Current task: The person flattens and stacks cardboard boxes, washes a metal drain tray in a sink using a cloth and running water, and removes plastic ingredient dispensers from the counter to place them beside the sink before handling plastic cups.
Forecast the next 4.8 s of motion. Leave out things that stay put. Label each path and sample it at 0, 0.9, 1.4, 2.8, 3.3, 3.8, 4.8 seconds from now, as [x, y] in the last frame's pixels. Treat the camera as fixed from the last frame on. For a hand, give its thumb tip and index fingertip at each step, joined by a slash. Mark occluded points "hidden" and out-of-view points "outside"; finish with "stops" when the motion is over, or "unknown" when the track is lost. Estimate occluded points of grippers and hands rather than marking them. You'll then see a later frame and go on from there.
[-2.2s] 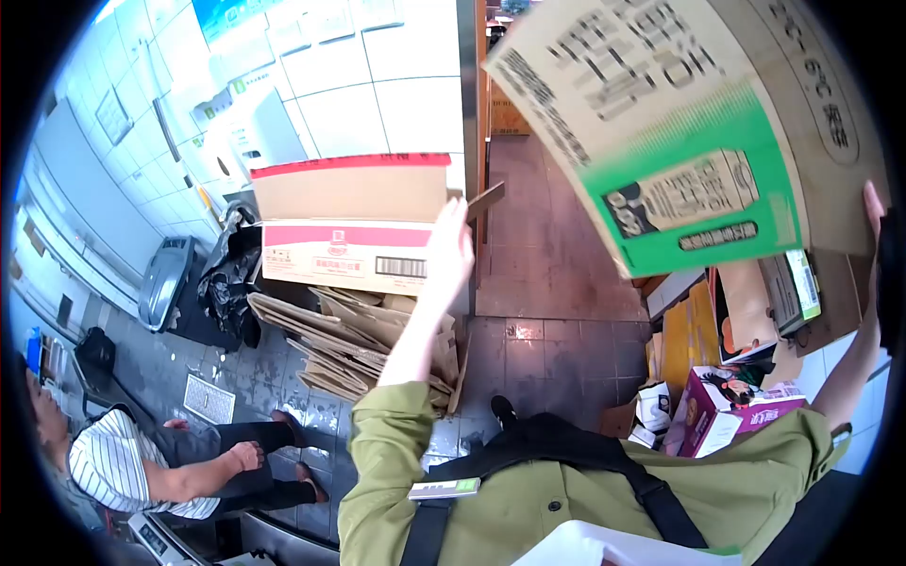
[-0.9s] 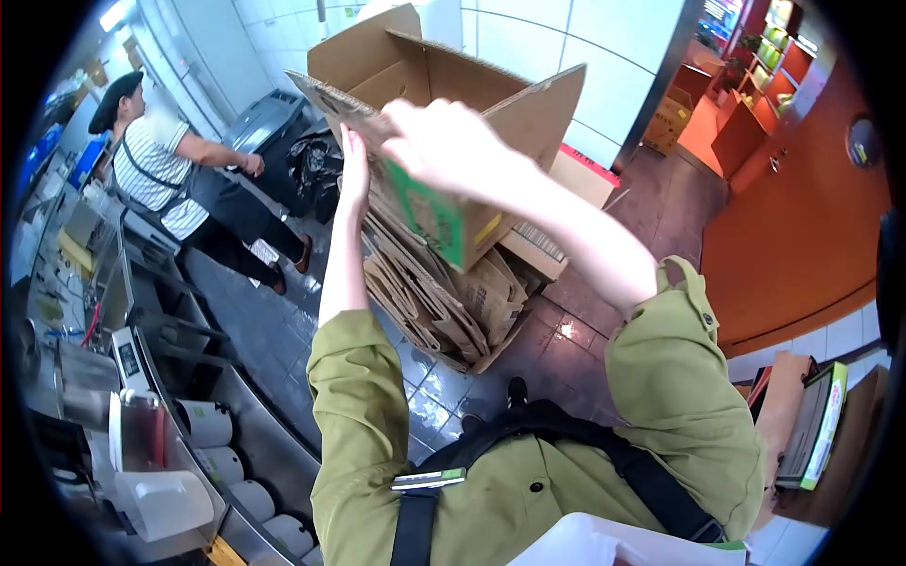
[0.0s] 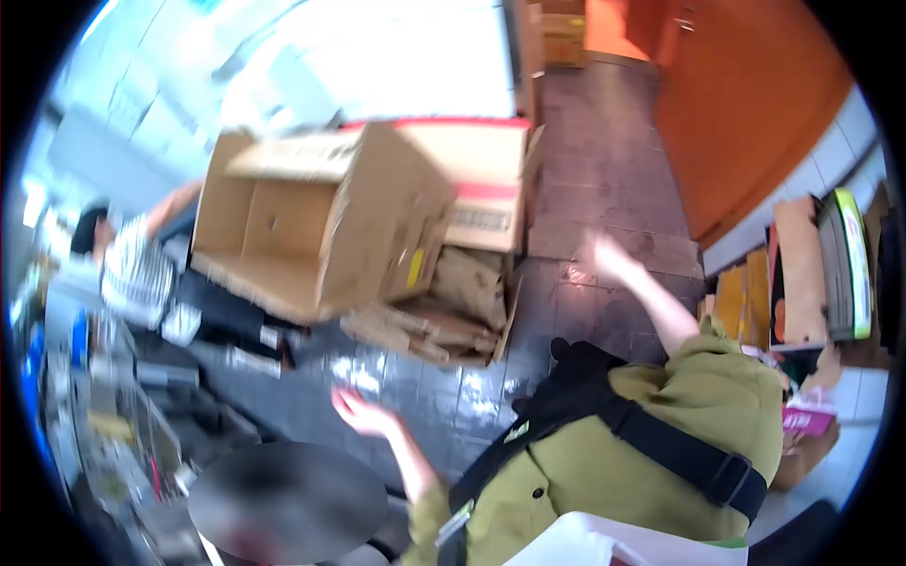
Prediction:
left hand: [358, 382]/[346, 373] [597, 179]/[591, 181] [626, 73]/[624, 74] [411, 8]/[410, 11] [346, 27]/[347, 29] [342, 43]/[346, 43] [249, 69]/[252, 71]
right hand: [585, 255]/[585, 237] [634, 114]/[629, 116] [617, 5]/[616, 9] outside outside [333, 17]/[332, 23] [262, 61]/[264, 63]

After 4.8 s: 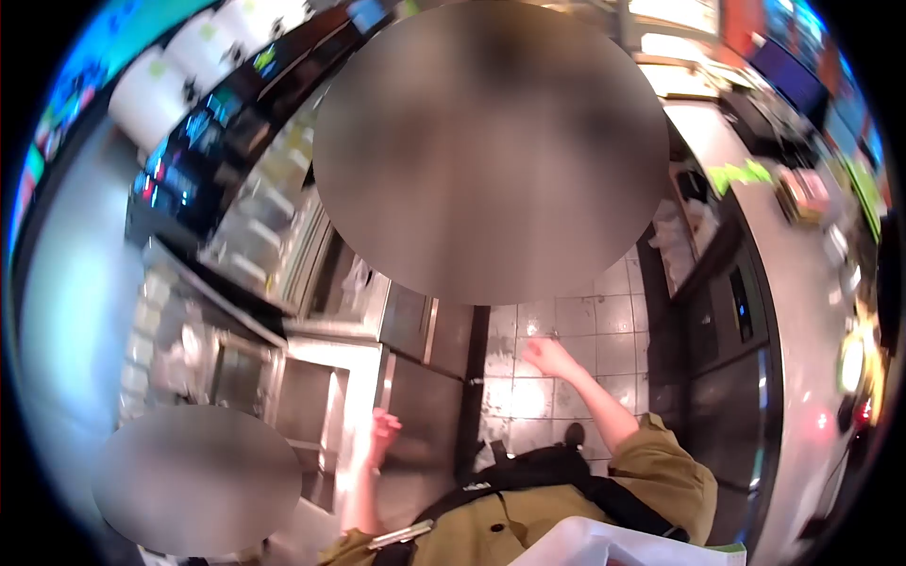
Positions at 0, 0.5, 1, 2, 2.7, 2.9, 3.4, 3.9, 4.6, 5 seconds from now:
perforated metal drain tray: hidden [413, 94] [413, 94] [413, 94] [413, 94] [413, 94] [417, 90] [416, 94] [430, 90] [435, 159]
steel ice bin lid: hidden hidden hidden hidden [361, 171] [363, 169] [389, 145] stops
left hand: [373, 414]/[387, 416] [273, 438]/[273, 433] [279, 445]/[285, 437] [338, 349]/[328, 339] [375, 150]/[368, 153] [372, 157]/[367, 165] [395, 144]/[401, 157] [419, 98]/[419, 105] [448, 97]/[455, 101] [476, 139]/[493, 144]
right hand: [524, 355]/[532, 352] [301, 404]/[306, 403] [288, 447]/[292, 444] [397, 306]/[382, 291] [491, 154]/[497, 154] [479, 118]/[483, 118] [429, 85]/[429, 86] [427, 89]/[428, 88] [440, 75]/[445, 73] [431, 136]/[432, 140]

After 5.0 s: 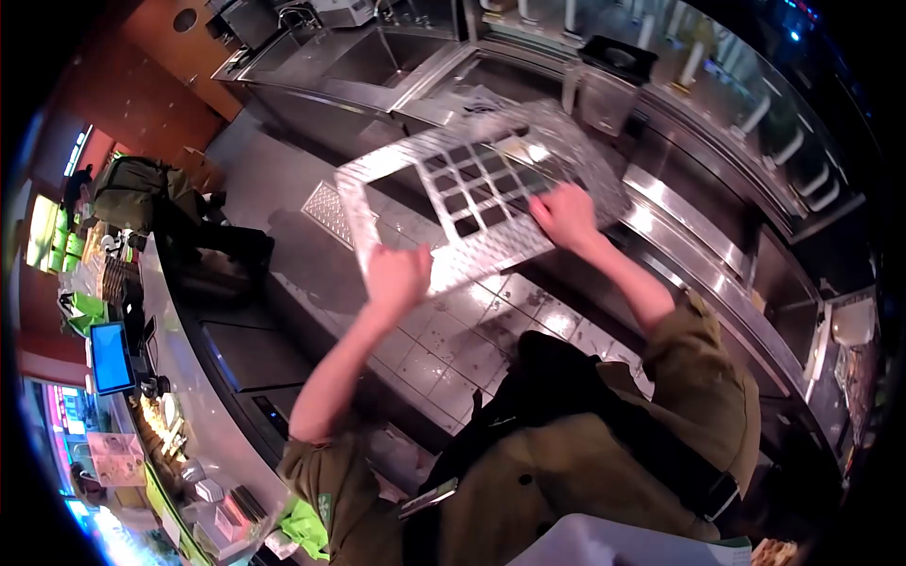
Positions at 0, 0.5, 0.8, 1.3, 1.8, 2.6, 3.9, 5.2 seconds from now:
perforated metal drain tray: [478, 191] [323, 67] [340, 52] [373, 53] [390, 77] [379, 62] [392, 75] [376, 68]
dark gray cloth: [474, 108] [474, 108] [474, 108] [474, 108] [480, 104] [367, 72] [399, 76] [397, 74]
left hand: [429, 250]/[412, 272] [285, 80]/[275, 90] [324, 44]/[318, 51] [364, 60]/[356, 68] [372, 97]/[369, 103] [350, 84]/[351, 82] [356, 89]/[358, 82] [350, 83]/[347, 86]
right hand: [534, 203]/[547, 209] [355, 50]/[363, 55] [377, 31]/[381, 28] [422, 19]/[425, 13] [494, 80]/[510, 98] [358, 69]/[369, 67] [385, 85]/[386, 80] [386, 72]/[396, 68]

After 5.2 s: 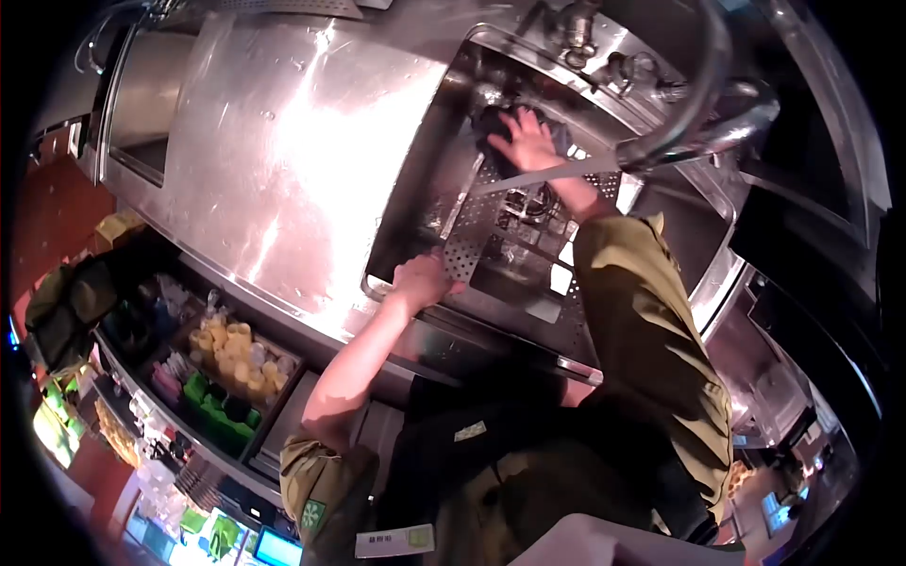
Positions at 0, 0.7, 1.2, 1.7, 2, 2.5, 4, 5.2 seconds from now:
perforated metal drain tray: [527, 233] [531, 225] [533, 227] [525, 234] [537, 217] [535, 223] [527, 222] [534, 215]
dark gray cloth: [512, 134] [462, 254] [466, 255] [507, 154] [511, 157] [504, 131] [566, 183] [566, 298]
left hand: [465, 288]/[434, 258] [421, 213]/[437, 239] [420, 200]/[422, 198] [466, 285]/[432, 243] [484, 270]/[445, 227] [486, 248]/[482, 193] [481, 237]/[476, 182] [466, 211]/[453, 185]
right hand: [492, 143]/[503, 113] [439, 284]/[439, 244] [453, 301]/[440, 259] [476, 176]/[484, 144] [488, 181]/[492, 149] [478, 157]/[481, 139] [567, 149]/[577, 152] [566, 317]/[565, 302]

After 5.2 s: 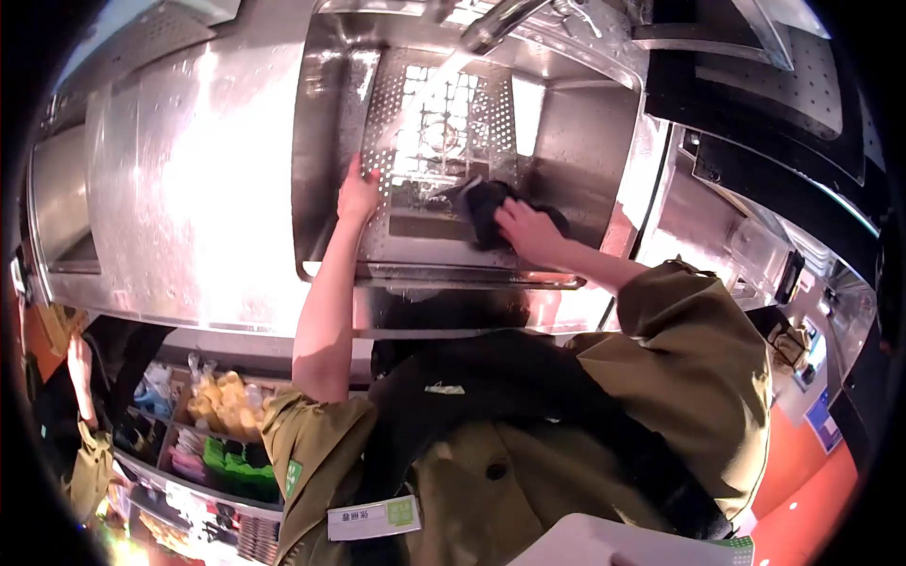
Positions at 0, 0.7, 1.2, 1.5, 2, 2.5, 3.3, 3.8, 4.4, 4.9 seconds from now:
perforated metal drain tray: [442, 149] [446, 158] [473, 175] [547, 150] [451, 201] [471, 196] [427, 154] [442, 166] [440, 159] [438, 159]
dark gray cloth: [498, 212] [518, 100] [564, 223] [600, 209] [487, 211] [447, 191] [412, 84] [492, 113] [484, 114] [416, 91]
left hand: [375, 169]/[355, 151] [379, 174]/[352, 149] [478, 278]/[447, 245] [507, 212]/[490, 186] [458, 215]/[473, 221] [450, 305]/[449, 298] [396, 180]/[351, 166] [398, 183]/[351, 162] [406, 184]/[362, 172] [404, 183]/[363, 173]
right hand: [507, 231]/[499, 217] [505, 125]/[513, 109] [598, 202]/[593, 192] [633, 189]/[620, 171] [459, 234]/[496, 208] [449, 265]/[439, 249] [383, 113]/[383, 98] [474, 111]/[482, 100] [467, 112]/[473, 96] [389, 93]/[403, 82]

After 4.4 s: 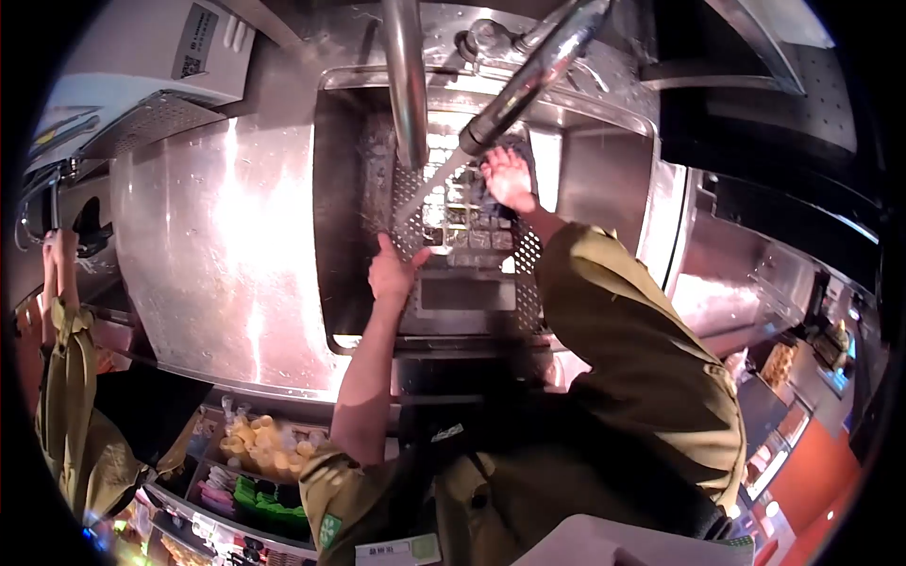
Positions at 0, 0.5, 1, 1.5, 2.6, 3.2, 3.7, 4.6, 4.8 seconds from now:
dark gray cloth: [503, 173] [433, 156] [462, 153] [487, 152] [427, 148] [439, 260] [486, 269] [472, 278] [531, 301]
left hand: [429, 254]/[386, 242] [427, 254]/[387, 243] [427, 239]/[381, 213] [430, 235]/[402, 206] [378, 240]/[401, 250] [395, 233]/[387, 236] [381, 219]/[388, 231] [400, 241]/[382, 234] [401, 251]/[382, 220]
right hand: [485, 172]/[490, 154] [406, 160]/[419, 147] [406, 163]/[405, 151] [492, 129]/[504, 132] [419, 166]/[411, 151] [458, 318]/[446, 321] [472, 318]/[451, 325] [462, 310]/[447, 301] [539, 324]/[532, 313]

